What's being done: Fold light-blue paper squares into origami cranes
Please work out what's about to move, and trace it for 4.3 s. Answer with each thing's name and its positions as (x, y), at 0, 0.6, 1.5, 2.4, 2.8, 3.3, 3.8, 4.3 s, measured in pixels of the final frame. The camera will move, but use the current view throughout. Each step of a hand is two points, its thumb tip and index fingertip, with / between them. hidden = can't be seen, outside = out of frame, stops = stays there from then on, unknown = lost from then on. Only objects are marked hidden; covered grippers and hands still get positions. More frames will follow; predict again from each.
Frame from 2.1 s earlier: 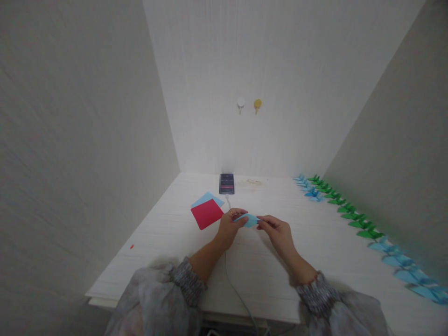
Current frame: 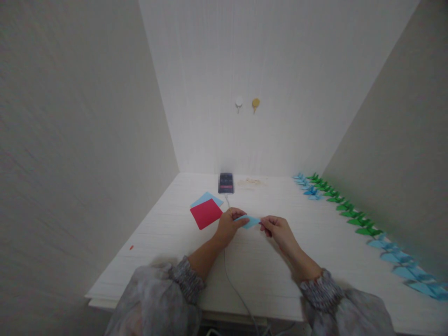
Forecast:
left hand: (247, 219)/(244, 214) (248, 220)/(245, 215) (250, 226)/(247, 219) (248, 222)/(245, 217) (248, 221)/(247, 220) (249, 221)/(248, 224) (249, 219)/(249, 224) (249, 221)/(251, 221)
right hand: (263, 218)/(261, 227) (260, 222)/(258, 222) (257, 222)/(260, 234) (261, 217)/(260, 226) (251, 222)/(253, 229) (251, 224)/(253, 228) (255, 221)/(256, 226) (255, 222)/(256, 230)

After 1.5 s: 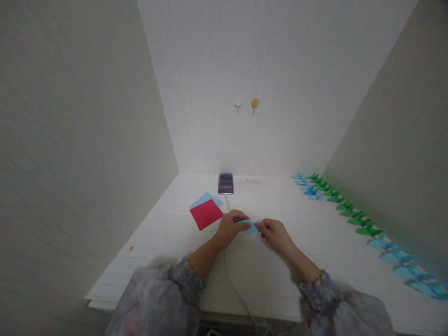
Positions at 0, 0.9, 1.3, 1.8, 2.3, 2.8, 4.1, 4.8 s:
right hand: (257, 222)/(260, 234) (261, 217)/(260, 226) (251, 222)/(254, 229) (251, 224)/(253, 229) (255, 221)/(256, 226) (255, 223)/(256, 230) (255, 232)/(251, 229) (255, 222)/(259, 212)

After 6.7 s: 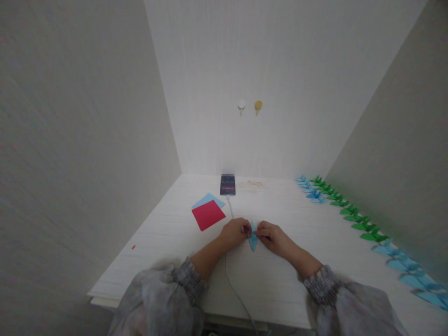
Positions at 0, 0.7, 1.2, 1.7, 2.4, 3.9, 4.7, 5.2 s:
light-blue folded paper: (253, 236) (253, 235) (254, 235) (254, 236) (256, 238) (253, 229) (248, 225) (246, 229)
left hand: (250, 236)/(251, 232) (249, 233)/(252, 233) (246, 239)/(253, 238) (248, 240)/(251, 240) (246, 242)/(246, 241) (252, 229)/(249, 217) (250, 224)/(248, 216) (248, 223)/(250, 221)
right hand: (260, 237)/(252, 239) (259, 237)/(259, 240) (260, 239)/(259, 242) (265, 241)/(255, 238) (263, 246)/(260, 247) (258, 227)/(255, 229) (253, 218)/(251, 216) (253, 232)/(251, 230)

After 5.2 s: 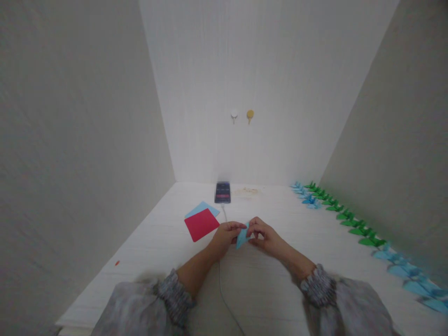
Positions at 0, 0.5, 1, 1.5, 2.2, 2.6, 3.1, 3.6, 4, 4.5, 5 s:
left hand: (245, 229)/(246, 227) (243, 234)/(243, 231) (238, 234)/(244, 227) (249, 239)/(251, 235) (248, 239)/(248, 227) (248, 234)/(249, 232) (245, 232)/(244, 226) (244, 230)/(241, 228) (246, 233)/(246, 231) (243, 225)/(247, 232) (246, 230)/(250, 233)
right hand: (249, 240)/(248, 237) (253, 243)/(248, 246) (250, 243)/(244, 244) (251, 247)/(244, 253) (250, 236)/(251, 239) (251, 229)/(252, 231) (247, 232)/(246, 230) (248, 232)/(246, 233) (247, 233)/(248, 234) (248, 229)/(249, 235) (250, 228)/(251, 236)

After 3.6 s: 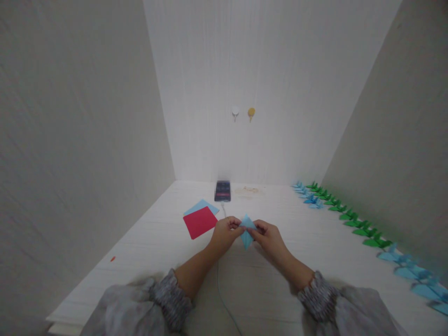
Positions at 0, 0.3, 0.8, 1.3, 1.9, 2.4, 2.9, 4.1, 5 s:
light-blue folded paper: (247, 231) (247, 232) (250, 231) (251, 233) (250, 236) (251, 240) stops
left hand: (245, 228)/(242, 226) (247, 231)/(246, 229) (244, 222)/(248, 230) (247, 227)/(251, 232) (250, 233)/(249, 233) (252, 239)/(251, 237) (253, 242)/(253, 241) stops

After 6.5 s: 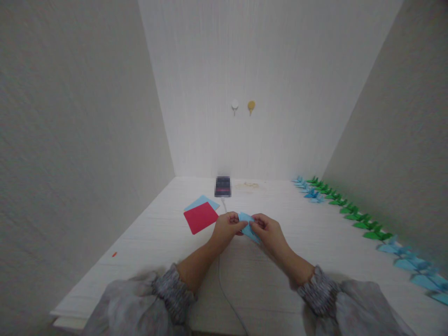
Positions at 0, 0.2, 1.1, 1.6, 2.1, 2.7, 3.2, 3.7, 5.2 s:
left hand: (248, 222)/(244, 223) (249, 225)/(246, 224) (247, 227)/(246, 221) (248, 230)/(246, 222) (248, 224)/(243, 216) (250, 225)/(244, 213) stops

